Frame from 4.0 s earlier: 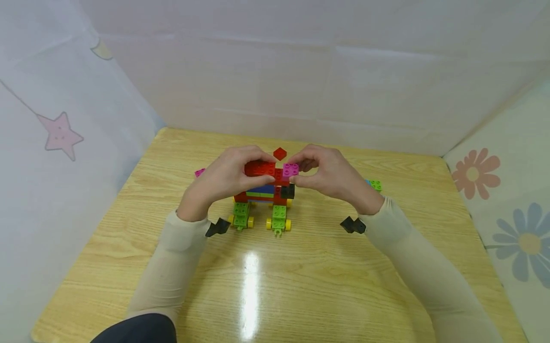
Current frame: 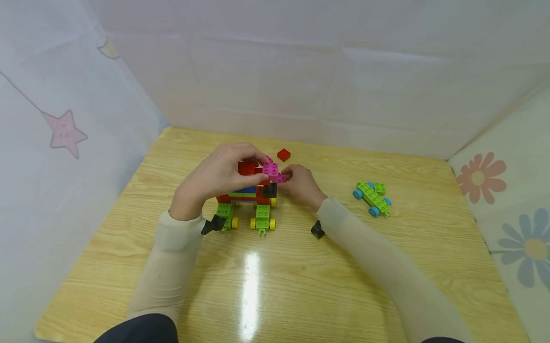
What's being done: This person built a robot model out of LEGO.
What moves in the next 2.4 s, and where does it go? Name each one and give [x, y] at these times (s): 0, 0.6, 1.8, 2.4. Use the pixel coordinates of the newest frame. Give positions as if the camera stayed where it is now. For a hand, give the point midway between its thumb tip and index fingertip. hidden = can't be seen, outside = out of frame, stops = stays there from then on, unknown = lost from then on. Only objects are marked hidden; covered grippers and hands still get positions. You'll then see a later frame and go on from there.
pink square brick: [282, 178] [282, 178] [286, 160] [284, 158]
right hand: [271, 180] [271, 181] [278, 162] [276, 160]

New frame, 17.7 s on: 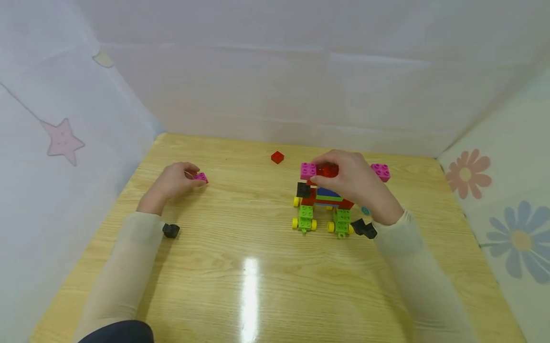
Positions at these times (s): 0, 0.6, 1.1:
pink square brick: [201, 178] [211, 173] [258, 158]
left hand: [195, 176] [207, 173] [254, 159]

